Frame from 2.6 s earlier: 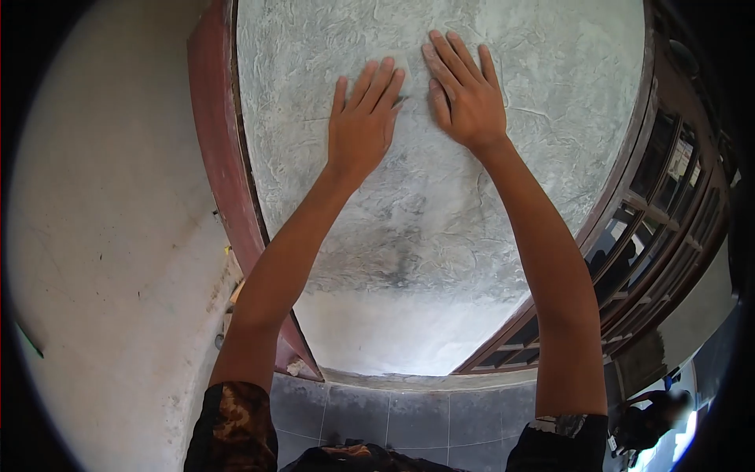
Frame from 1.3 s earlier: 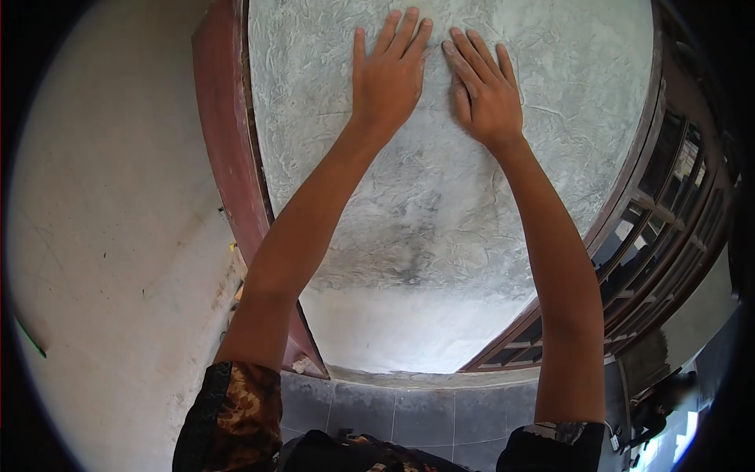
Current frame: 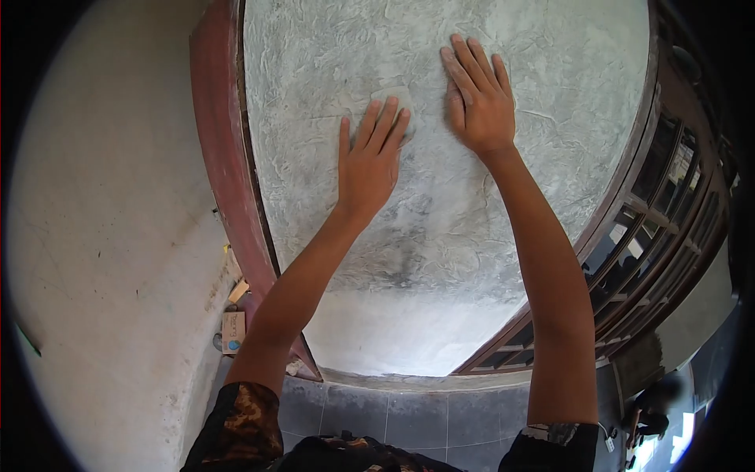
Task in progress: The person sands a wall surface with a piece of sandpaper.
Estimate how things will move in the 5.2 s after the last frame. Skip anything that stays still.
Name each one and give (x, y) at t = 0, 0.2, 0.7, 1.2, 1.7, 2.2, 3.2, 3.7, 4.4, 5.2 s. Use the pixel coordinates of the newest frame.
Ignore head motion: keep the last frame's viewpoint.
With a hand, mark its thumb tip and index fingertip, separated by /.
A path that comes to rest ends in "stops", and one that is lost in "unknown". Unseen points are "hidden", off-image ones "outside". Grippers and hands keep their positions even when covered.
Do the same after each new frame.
pale gray-green sandpaper piece: (390, 114) (399, 37) (390, 107) (396, 76) (402, 44) (394, 112) (398, 72) (393, 105) (401, 113) (399, 92)
left hand: (399, 126)/(410, 95) (412, 64)/(420, 30) (402, 117)/(410, 85) (407, 93)/(417, 61) (414, 75)/(422, 42) (405, 121)/(413, 90) (408, 106)/(416, 73) (405, 116)/(412, 84) (410, 123)/(420, 94) (408, 110)/(420, 78)

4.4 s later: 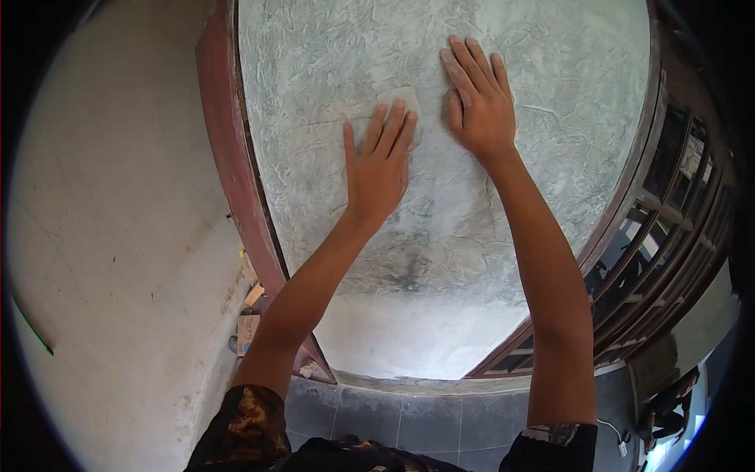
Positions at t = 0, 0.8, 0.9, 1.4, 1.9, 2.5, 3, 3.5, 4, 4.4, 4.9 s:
pale gray-green sandpaper piece: (396, 116) (393, 94) (397, 37) (390, 83) (395, 81) (394, 98) (399, 74) (400, 34) (396, 118) (393, 116) (392, 58)
left hand: (407, 125)/(414, 95) (403, 111)/(412, 79) (410, 67)/(417, 32) (403, 112)/(410, 79) (405, 103)/(414, 71) (407, 119)/(413, 86) (408, 90)/(418, 56) (407, 72)/(420, 36) (396, 136)/(411, 106) (398, 130)/(414, 97) (400, 86)/(415, 51)

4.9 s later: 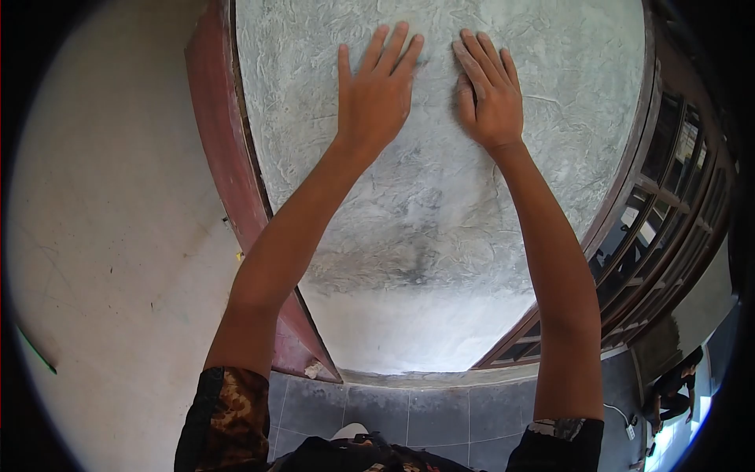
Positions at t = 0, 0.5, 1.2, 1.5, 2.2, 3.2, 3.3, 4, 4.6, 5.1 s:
pale gray-green sandpaper piece: (398, 50) (400, 30) (404, 23) (405, 42) (404, 53) (401, 98) (403, 30) (403, 36) (400, 95) (407, 47)
left hand: (405, 77)/(421, 43) (413, 67)/(427, 33) (413, 56)/(427, 23) (410, 80)/(428, 44) (413, 86)/(428, 49) (406, 118)/(424, 85) (409, 70)/(427, 34) (413, 74)/(426, 40) (407, 113)/(419, 82) (410, 87)/(429, 51)

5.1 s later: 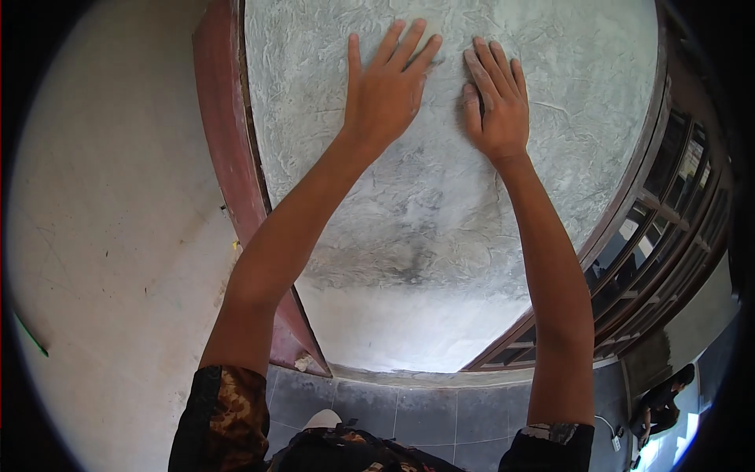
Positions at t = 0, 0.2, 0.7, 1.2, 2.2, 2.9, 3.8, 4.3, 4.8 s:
pale gray-green sandpaper piece: (416, 45) (405, 109) (439, 36) (399, 26) (405, 39) (397, 104) (395, 18) (392, 85) (385, 118)
left hand: (417, 85)/(439, 51) (409, 129)/(431, 96) (376, 55)/(391, 15) (343, 43)/(356, 9) (354, 49)/(365, 7) (353, 56)/(362, 9) (351, 57)/(358, 11) stops
right hand: (470, 86)/(465, 50) (466, 90)/(465, 54) (421, 68)/(426, 27) (371, 59)/(385, 29) (377, 76)/(387, 49) (377, 115)/(381, 92) (375, 56)/(382, 30) (369, 114)/(375, 89) (367, 130)/(373, 104)

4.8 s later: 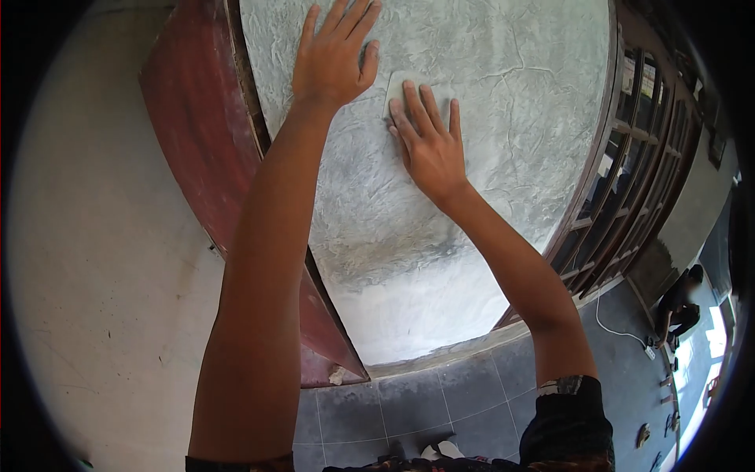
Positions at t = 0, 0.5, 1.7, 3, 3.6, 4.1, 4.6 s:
pale gray-green sandpaper piece: (409, 100) (414, 17) (413, 42) (411, 52) (408, 71) (408, 50) (399, 19)
right hand: (393, 115)/(395, 88) (394, 53)/(397, 27) (396, 80)/(398, 54) (390, 75)/(395, 52) (387, 90)/(393, 66) (389, 75)/(394, 47) (379, 60)/(386, 35)

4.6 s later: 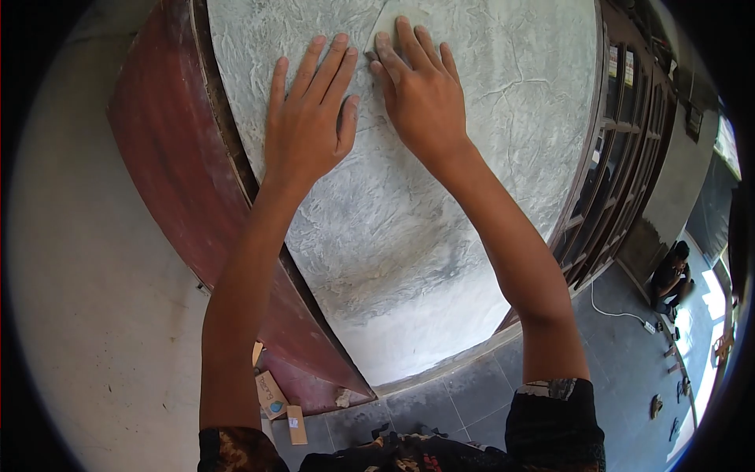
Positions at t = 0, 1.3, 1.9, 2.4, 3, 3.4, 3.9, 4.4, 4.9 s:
pale gray-green sandpaper piece: (398, 34) (414, 109) (405, 62) (405, 115) (410, 92) (412, 110) (391, 65) (402, 41) (391, 140)
left hand: (349, 97)/(356, 51) (344, 85)/(359, 44) (334, 76)/(345, 31) (335, 83)/(352, 36) unknown
right hand: (376, 84)/(383, 53) (374, 170)/(398, 101) (367, 135)/(383, 65) (365, 168)/(377, 97) (376, 158)/(387, 93) (374, 161)/(385, 97) (357, 124)/(366, 62) (362, 117)/(372, 53) (367, 187)/(361, 126)

